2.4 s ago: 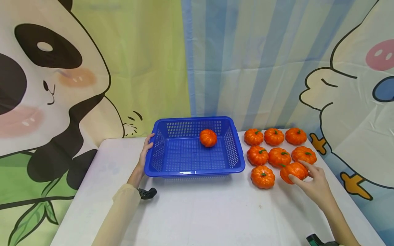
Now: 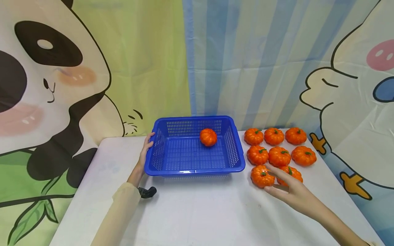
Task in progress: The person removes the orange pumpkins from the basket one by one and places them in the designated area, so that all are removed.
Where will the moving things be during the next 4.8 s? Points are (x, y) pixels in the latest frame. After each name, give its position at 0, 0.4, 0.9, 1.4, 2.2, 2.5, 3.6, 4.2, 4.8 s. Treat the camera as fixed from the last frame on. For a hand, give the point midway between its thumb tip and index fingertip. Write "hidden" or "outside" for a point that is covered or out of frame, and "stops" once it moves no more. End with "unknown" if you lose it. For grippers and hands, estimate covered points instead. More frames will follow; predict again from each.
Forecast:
small orange pumpkin: (208, 137) (208, 137) (208, 137) (208, 137) (209, 136) (208, 130) (249, 145) (298, 157) (319, 179)
right hand: (263, 177) (236, 171) (199, 138) (196, 135) (200, 135) (201, 128) (248, 142) (301, 155) (325, 177)

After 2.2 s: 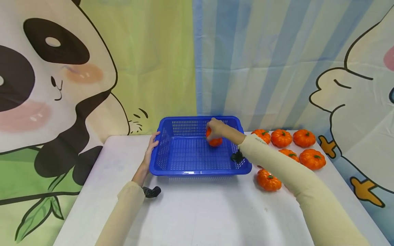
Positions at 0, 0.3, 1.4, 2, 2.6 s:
small orange pumpkin: (214, 137) (213, 130) (256, 147) (307, 160) (329, 183)
right hand: (206, 135) (206, 128) (256, 144) (310, 159) (334, 181)

